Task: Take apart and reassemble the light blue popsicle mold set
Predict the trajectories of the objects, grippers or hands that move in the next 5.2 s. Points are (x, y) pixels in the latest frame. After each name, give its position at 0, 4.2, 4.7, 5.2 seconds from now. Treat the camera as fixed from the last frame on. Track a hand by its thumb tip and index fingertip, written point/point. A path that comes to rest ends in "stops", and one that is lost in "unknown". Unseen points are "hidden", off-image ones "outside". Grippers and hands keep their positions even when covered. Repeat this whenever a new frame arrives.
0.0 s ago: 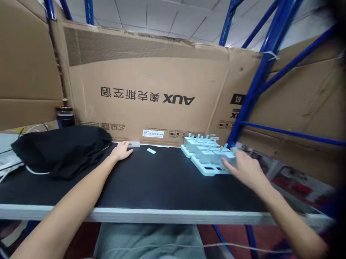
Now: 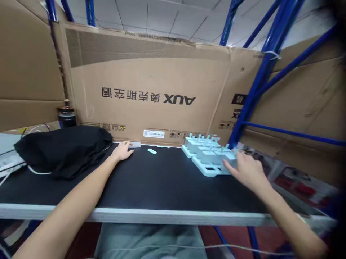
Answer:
left hand: (133, 151)/(132, 146) (132, 153)/(129, 148) (134, 151)/(131, 148) (140, 155)/(140, 150)

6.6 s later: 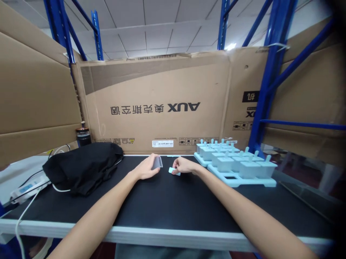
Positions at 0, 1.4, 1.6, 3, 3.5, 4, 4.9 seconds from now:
light blue popsicle lid: (174, 171) (158, 164) (158, 164) (157, 166) (159, 167) (157, 162) (157, 158)
right hand: (173, 174)/(174, 171) (158, 162)/(160, 170) (157, 163)/(160, 170) unknown

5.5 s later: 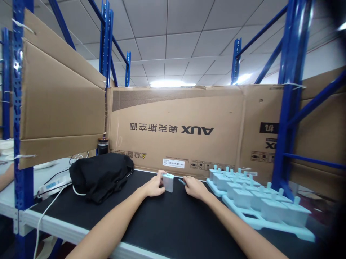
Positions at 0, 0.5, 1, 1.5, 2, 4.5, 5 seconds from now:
translucent popsicle cup: (168, 183) (170, 183) (171, 183) (169, 183) (169, 182) (171, 178) (197, 188)
light blue popsicle lid: (169, 176) (170, 176) (172, 178) (169, 176) (170, 174) (171, 173) (201, 180)
light blue popsicle stick: (182, 181) (181, 184) (180, 184) (179, 184) (182, 185) (177, 172) hidden
right hand: (188, 185)/(185, 184) (186, 186)/(183, 184) (185, 187)/(181, 183) (182, 188)/(182, 186) (182, 185)/(181, 185) (173, 172)/(176, 163) (198, 181)/(199, 172)

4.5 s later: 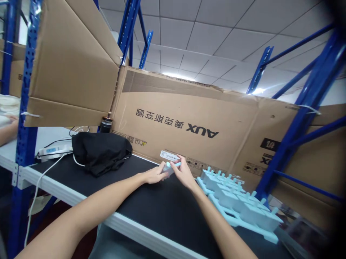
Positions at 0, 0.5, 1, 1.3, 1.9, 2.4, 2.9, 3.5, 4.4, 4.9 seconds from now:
translucent popsicle cup: (168, 169) (192, 183) (233, 212) (228, 206) (228, 203) hidden hidden hidden hidden hidden
light blue popsicle lid: (169, 165) (198, 176) (235, 203) (231, 197) (232, 195) hidden hidden hidden hidden hidden
light blue popsicle mold tray: (243, 214) (243, 214) (243, 214) (243, 214) (243, 214) (243, 214) (239, 213) (188, 192) (179, 174) (182, 175)
right hand: (172, 164)/(176, 157) (195, 177)/(197, 169) (229, 202)/(233, 201) (229, 196)/(230, 193) (232, 198)/(230, 187) (235, 201)/(235, 189) (225, 203)/(228, 187) (170, 183)/(174, 168) (235, 182)/(237, 180) (235, 196)/(243, 192)

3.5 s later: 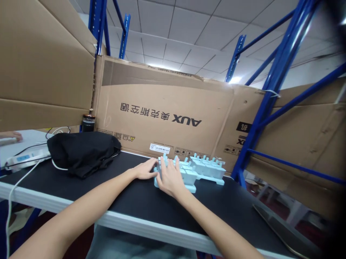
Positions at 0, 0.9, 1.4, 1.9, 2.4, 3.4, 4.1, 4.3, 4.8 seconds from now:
light blue popsicle mold tray: (176, 177) (167, 163) (169, 163) (183, 164) (195, 166) (203, 164) stops
light blue popsicle mold tray: (208, 170) (205, 168) (209, 170) (215, 186) (213, 183) (218, 183) (212, 180) stops
translucent popsicle cup: hidden hidden hidden hidden hidden (236, 190) (242, 171) (194, 157) (167, 156)
light blue popsicle lid: hidden hidden hidden hidden hidden (237, 184) (245, 165) (195, 152) (167, 152)
light blue popsicle stick: hidden hidden hidden hidden hidden (239, 178) (200, 154) (191, 148) (157, 162)
left hand: (159, 174)/(160, 165) (153, 166)/(152, 165) (153, 168)/(153, 166) (170, 174)/(171, 167) (184, 173)/(184, 168) (198, 183)/(192, 172) (183, 172)/(175, 168) (162, 159)/(157, 159) (152, 163)/(153, 163)
right hand: (160, 172)/(163, 157) (216, 163)/(219, 160) (217, 174)/(224, 170) (228, 191)/(230, 181) (224, 189)/(235, 181) (227, 188)/(242, 186) (227, 165)/(234, 156) (196, 160)/(196, 150) (165, 160)/(168, 154)

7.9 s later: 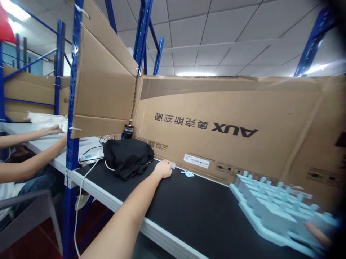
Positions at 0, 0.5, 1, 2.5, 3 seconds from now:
translucent popsicle cup: hidden (209, 174) (203, 174) (192, 176) (174, 172)
light blue popsicle lid: hidden (206, 173) (202, 173) (189, 177) hidden
light blue popsicle stick: hidden (198, 175) (204, 184) hidden hidden
left hand: (171, 170)/(171, 168) (170, 168)/(169, 166) (170, 169)/(171, 167) (168, 167)/(168, 166) (166, 162)/(166, 160)

